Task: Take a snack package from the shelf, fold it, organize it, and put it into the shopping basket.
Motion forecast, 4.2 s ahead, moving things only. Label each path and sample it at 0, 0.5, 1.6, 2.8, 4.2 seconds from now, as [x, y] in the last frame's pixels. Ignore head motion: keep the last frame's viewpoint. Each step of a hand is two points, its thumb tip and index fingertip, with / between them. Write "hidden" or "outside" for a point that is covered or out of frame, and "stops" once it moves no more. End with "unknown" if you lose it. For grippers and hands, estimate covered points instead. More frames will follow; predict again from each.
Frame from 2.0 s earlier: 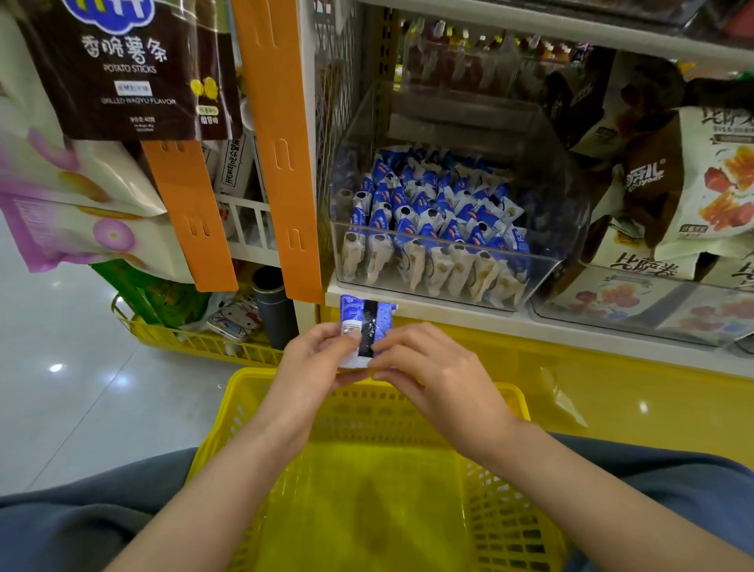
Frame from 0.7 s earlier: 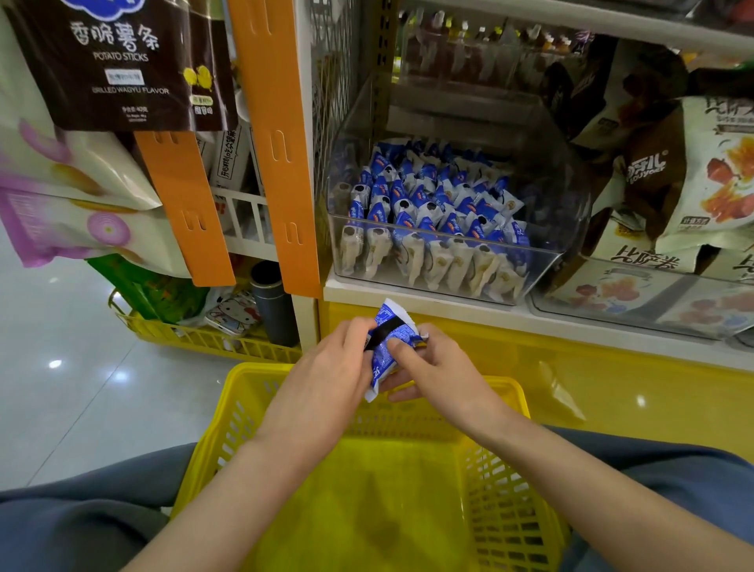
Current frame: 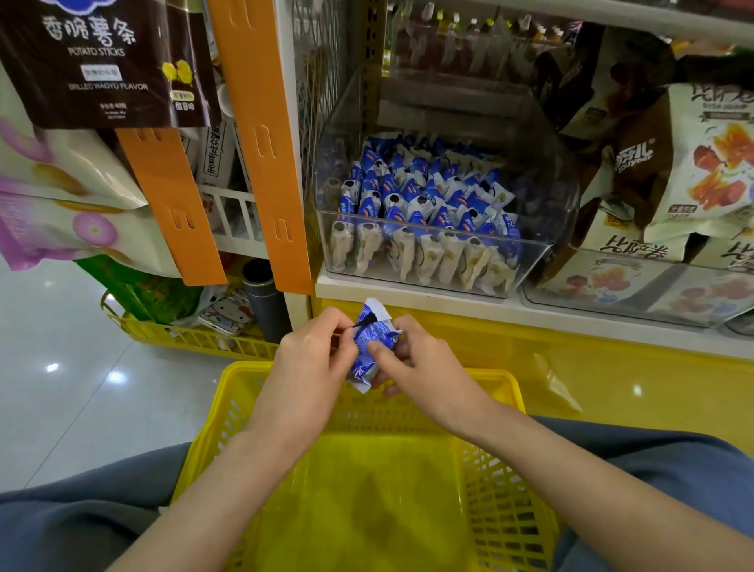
blue and white cookie packet: [371, 342] [377, 342] [361, 337] [308, 253] [388, 173]
blue and white cookie packet: hidden hidden hidden [392, 178] [299, 294]
left hand: [354, 328]/[356, 336] [367, 335]/[369, 319] [337, 290]/[361, 304] [288, 243]/[308, 236] [283, 281]/[297, 279]
right hand: [364, 343]/[374, 341] [370, 343]/[381, 337] [364, 363]/[370, 327] [398, 140]/[396, 144] [397, 141]/[409, 167]

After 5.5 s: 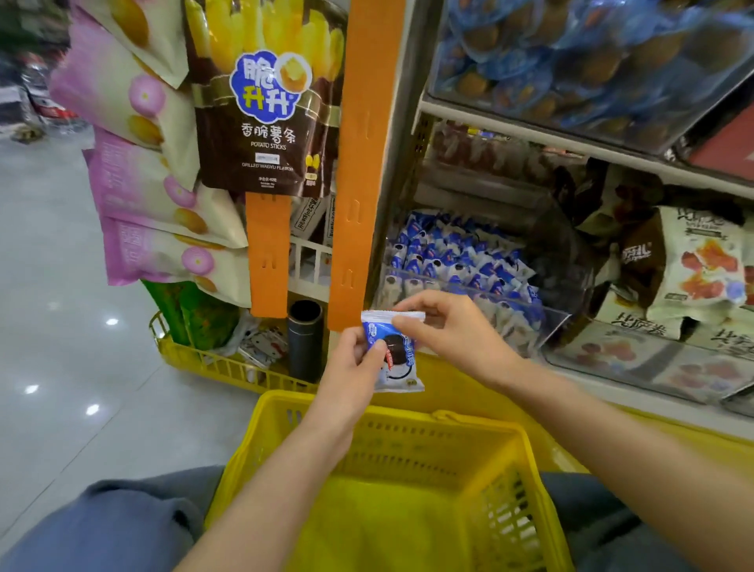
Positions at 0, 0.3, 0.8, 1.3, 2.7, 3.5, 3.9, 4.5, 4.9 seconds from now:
blue and white cookie packet: [394, 350] [432, 395] [475, 346] [446, 352] [419, 324] [451, 354] [440, 363] [425, 366] [439, 370]
left hand: [381, 338]/[386, 327] [429, 351]/[429, 367] [476, 365]/[468, 354] [437, 325]/[438, 338] [414, 335]/[419, 315] [442, 363]/[450, 332] [426, 354]/[437, 336] [406, 342]/[425, 343] [425, 344]/[439, 351]
right hand: [392, 318]/[389, 318] [431, 361]/[432, 362] [495, 319]/[496, 324] [452, 351]/[454, 322] [443, 343]/[439, 332] [449, 348]/[449, 347] [428, 372]/[439, 344] [418, 377]/[429, 340] [417, 398]/[430, 342]

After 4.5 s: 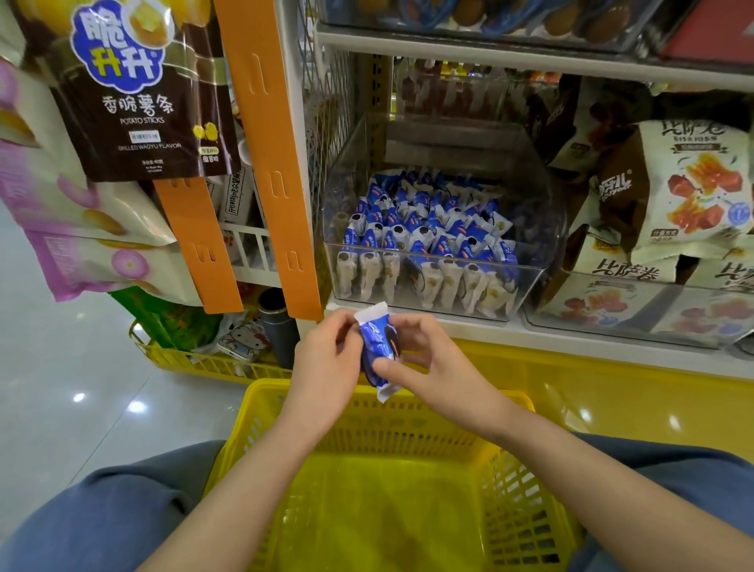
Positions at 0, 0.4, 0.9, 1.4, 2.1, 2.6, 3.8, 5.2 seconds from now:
blue and white cookie packet: [378, 349] [395, 352] [374, 329] [353, 311] [336, 275] [346, 264] [382, 249] hidden
blue and white cookie packet: hidden hidden hidden hidden hidden [412, 215] [323, 286] [335, 285]
left hand: [356, 325]/[376, 324] [376, 324]/[392, 330] [350, 300]/[358, 301] [366, 310]/[360, 289] [340, 268]/[329, 257] [337, 254]/[354, 252] [316, 271]/[324, 270] [324, 263]/[323, 262]
right hand: [368, 363]/[382, 319] [371, 385]/[386, 320] [383, 354]/[377, 346] [389, 315]/[382, 304] [404, 255]/[413, 251] [423, 177]/[420, 179] [390, 235]/[395, 228] [399, 206]/[404, 206]

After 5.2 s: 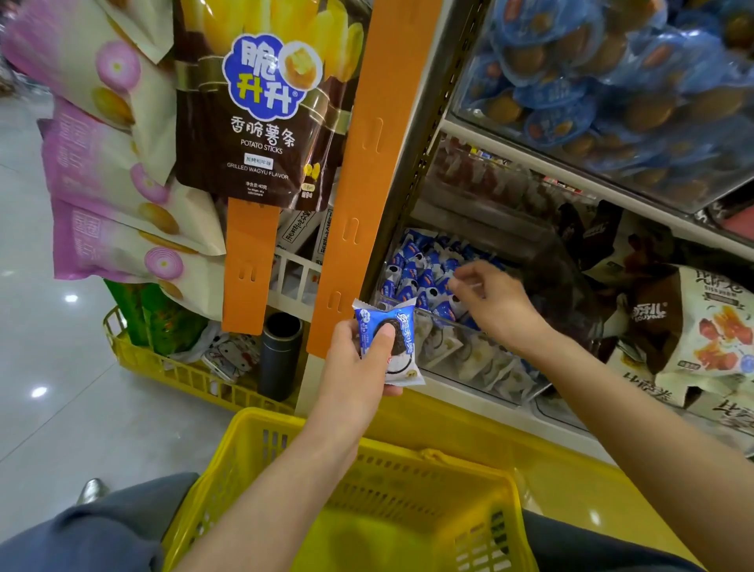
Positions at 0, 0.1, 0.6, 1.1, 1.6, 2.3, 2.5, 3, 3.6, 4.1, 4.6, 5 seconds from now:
blue and white cookie packet: [389, 342] [391, 354] [421, 429] [415, 445] [410, 409] [406, 447] [406, 453] [420, 393] [413, 442] [429, 437] [417, 398] [415, 400]
left hand: [386, 319]/[379, 315] [389, 330]/[380, 322] [431, 412]/[424, 398] [411, 392]/[413, 410] [385, 374]/[395, 378] [418, 401]/[421, 416] [415, 404]/[419, 422] [402, 383]/[399, 372] [416, 394]/[422, 412] [418, 395]/[418, 394] [430, 387]/[432, 388] [410, 382]/[431, 394]
right hand: [450, 276]/[451, 275] [459, 276]/[449, 280] [427, 393]/[429, 402] [418, 411]/[418, 409] [420, 428]/[414, 409] [420, 407]/[416, 413] [416, 420]/[416, 414] [439, 401]/[442, 398] [417, 403]/[418, 404] [438, 392]/[443, 403] [426, 405]/[427, 375] [416, 408]/[434, 366]

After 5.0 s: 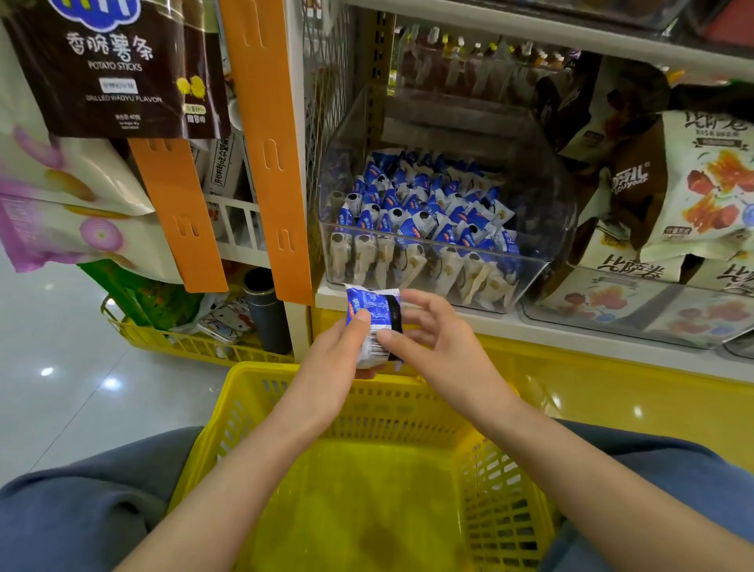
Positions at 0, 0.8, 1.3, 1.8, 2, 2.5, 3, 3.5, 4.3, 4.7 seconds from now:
blue and white cookie packet: [375, 324] [383, 311] [395, 316] [384, 339] [379, 346] [377, 356] [377, 329] [383, 326] [349, 271] [341, 264]
left hand: [365, 307]/[393, 316] [367, 315]/[373, 315] [379, 321]/[387, 312] [370, 322]/[362, 344] [371, 319]/[374, 302] [367, 318]/[377, 333] [358, 320]/[372, 305] [382, 311]/[396, 311] [349, 264]/[342, 244] [340, 252]/[333, 235]
right hand: [372, 331]/[393, 287] [381, 317]/[384, 306] [387, 309]/[394, 306] [369, 334]/[387, 324] [367, 340]/[379, 326] [372, 334]/[381, 333] [374, 329]/[381, 316] [363, 337]/[390, 301] [453, 207]/[443, 205] [434, 224]/[457, 240]

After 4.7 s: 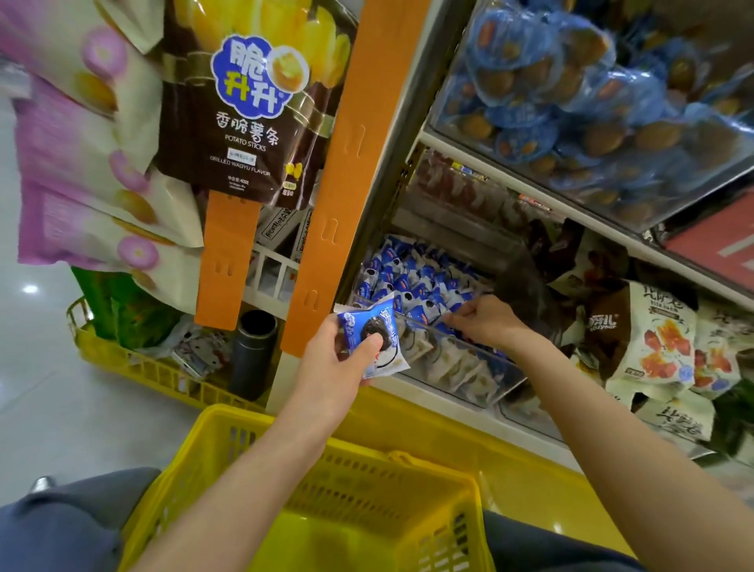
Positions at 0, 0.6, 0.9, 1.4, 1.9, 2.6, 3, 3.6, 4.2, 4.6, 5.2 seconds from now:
blue and white cookie packet: [371, 339] [380, 352] [383, 361] [393, 412] [403, 410] [455, 332] hidden hidden hidden hidden hidden
blue and white cookie packet: hidden [470, 295] [435, 363] [397, 442] [380, 417] [368, 366] [385, 366] [396, 431] [407, 405] [372, 404] [373, 445]
left hand: [375, 328]/[368, 311] [380, 347]/[373, 328] [383, 359]/[384, 345] [400, 403]/[411, 418] [395, 392]/[390, 394] [364, 345]/[363, 340] [382, 346]/[381, 332] [402, 414]/[400, 400] [402, 421]/[390, 396] [358, 371]/[363, 376] [379, 396]/[381, 407]
right hand: [439, 314]/[454, 332] [488, 274]/[488, 266] [449, 340]/[453, 338] [419, 391]/[412, 388] [405, 410]/[422, 382] [437, 330]/[455, 329] [426, 317]/[434, 331] [401, 391]/[399, 400] [432, 375]/[430, 384] [379, 430]/[386, 406] [385, 410]/[388, 414]

